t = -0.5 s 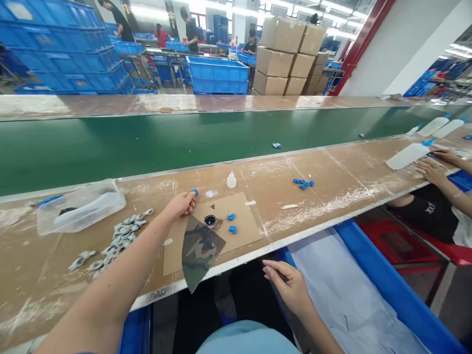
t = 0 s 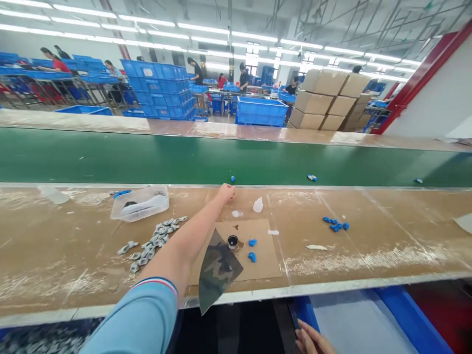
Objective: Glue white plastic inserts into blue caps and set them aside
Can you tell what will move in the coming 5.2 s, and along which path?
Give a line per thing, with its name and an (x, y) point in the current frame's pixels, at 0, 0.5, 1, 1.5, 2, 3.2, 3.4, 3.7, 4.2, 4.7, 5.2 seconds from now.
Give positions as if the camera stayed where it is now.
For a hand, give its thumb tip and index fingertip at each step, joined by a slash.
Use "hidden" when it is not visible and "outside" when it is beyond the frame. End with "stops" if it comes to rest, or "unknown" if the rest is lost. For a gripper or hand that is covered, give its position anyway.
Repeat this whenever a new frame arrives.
blue plastic cap: (252, 257) (252, 257) (252, 257) (255, 256) (254, 254) (235, 252) (224, 276) (223, 290) (221, 306) (222, 339) outside
white plastic insert: hidden hidden hidden hidden hidden (184, 281) (191, 290) (195, 299) (189, 314) (188, 347) outside
thin white applicator stick: (313, 307) (341, 301) hidden hidden hidden hidden hidden hidden hidden hidden hidden
left hand: (237, 186)/(234, 186) (219, 245)/(214, 240) (214, 252)/(216, 247) (149, 257)/(152, 248) (162, 249)/(171, 241) (207, 278)/(208, 270) (216, 288)/(217, 275) (222, 295)/(225, 278) (226, 308)/(227, 296) (225, 345)/outside outside

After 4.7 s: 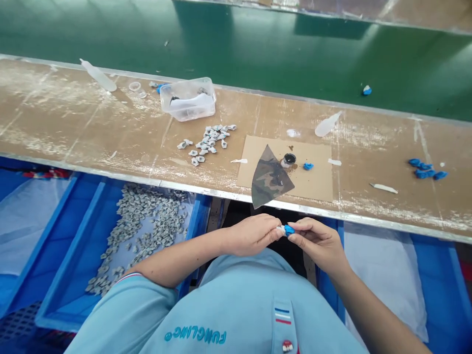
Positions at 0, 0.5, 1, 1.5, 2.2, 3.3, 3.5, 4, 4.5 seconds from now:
blue plastic cap: (289, 230) (288, 256) (292, 255) (301, 248) (300, 161) (305, 63) stops
blue plastic cap: (308, 166) (308, 166) (308, 166) (308, 166) (308, 166) (326, 173) (327, 171) (293, 98) (298, 128)
white plastic insert: (282, 230) (285, 251) (292, 251) (310, 243) hidden (301, 56) stops
white plastic insert: hidden hidden hidden hidden hidden hidden hidden (240, 150) (253, 164)
left hand: (285, 233)/(273, 244) (282, 258)/(268, 270) (286, 261)/(270, 270) (286, 247)/(285, 243) (277, 167)/(268, 182) (208, 140)/(212, 137) (222, 150)/(228, 145) (239, 149)/(239, 150) (258, 161)/(258, 160)
right hand: (291, 237)/(288, 229) (284, 261)/(278, 262) (285, 263)/(277, 260) (292, 251)/(294, 241) (336, 200)/(328, 200) (322, 174)/(323, 169) (322, 172)/(324, 167) (287, 92)/(286, 97) (301, 126)/(294, 125)

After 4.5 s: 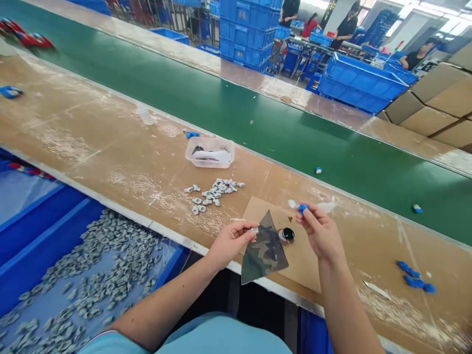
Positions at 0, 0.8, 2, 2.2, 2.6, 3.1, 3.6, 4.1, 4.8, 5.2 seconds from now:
blue plastic cap: (302, 208) (294, 236) (281, 276) (283, 284) (289, 299) (295, 308) outside outside outside outside
white plastic insert: (254, 231) (266, 258) (275, 272) (277, 281) (280, 295) (286, 302) outside outside outside outside
left hand: (261, 232)/(260, 226) (272, 263)/(269, 254) (276, 278)/(279, 264) (280, 288)/(283, 275) (281, 298)/(290, 286) (289, 307)/(293, 296) outside outside outside outside
right hand: (305, 208)/(299, 202) (296, 237)/(293, 233) (286, 278)/(283, 273) (289, 290)/(285, 282) (293, 304)/(290, 297) (298, 309)/(300, 307) outside outside outside outside

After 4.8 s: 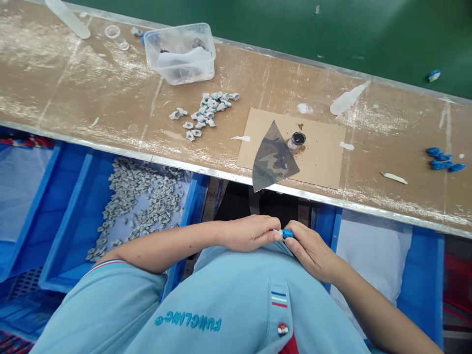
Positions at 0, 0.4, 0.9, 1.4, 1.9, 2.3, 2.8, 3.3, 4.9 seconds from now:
blue plastic cap: (288, 234) (287, 237) (288, 234) (290, 242) (293, 228) (294, 236) (306, 237) (318, 262) outside
white plastic insert: (280, 233) (280, 236) (282, 233) (283, 241) (285, 228) (282, 234) (285, 223) hidden hidden
left hand: (283, 238)/(272, 241) (282, 241)/(267, 241) (284, 240)/(270, 241) (285, 247)/(272, 249) (291, 232)/(274, 237) (291, 236)/(272, 239) (280, 229)/(282, 224) (277, 234)/(271, 232) unknown
right hand: (286, 238)/(287, 246) (288, 238)/(289, 248) (289, 240)/(290, 248) (288, 249)/(293, 256) (293, 233)/(295, 245) (287, 237)/(296, 250) (290, 232)/(285, 219) (284, 240)/(279, 227) (418, 236)/(392, 240)

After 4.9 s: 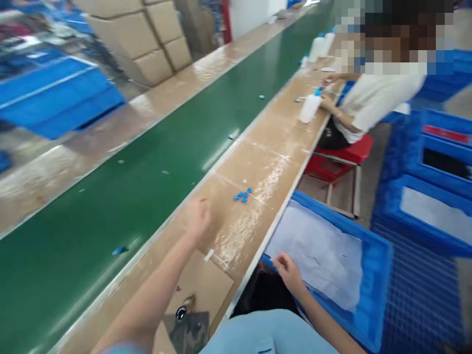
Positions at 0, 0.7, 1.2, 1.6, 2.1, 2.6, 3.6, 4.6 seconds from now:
blue plastic cap: hidden (243, 201) (233, 216) (237, 230) (245, 255) (268, 299) (249, 303) (250, 295)
thin white applicator stick: (272, 260) (293, 255) (274, 243) (280, 265) (271, 282) (288, 303) (270, 294) (261, 288)
right hand: (271, 257)/(274, 263) (296, 253)/(298, 260) (274, 242)/(279, 247) (277, 264)/(282, 267) (271, 284)/(275, 282) (290, 308)/(286, 307) (268, 304)/(269, 295) (263, 294)/(265, 306)

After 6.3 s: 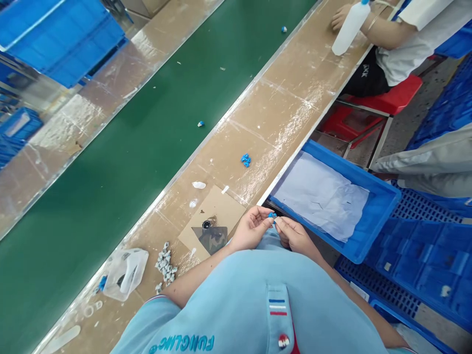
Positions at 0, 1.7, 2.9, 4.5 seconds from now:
thin white applicator stick: (276, 220) (305, 213) (277, 219) (290, 213)
left hand: (279, 221)/(272, 214) (276, 221)/(269, 217) (272, 221)/(267, 216) (268, 222)/(263, 221)
right hand: (277, 216)/(282, 232) (302, 214)/(297, 228) (280, 216)/(281, 231) (290, 212)/(289, 228)

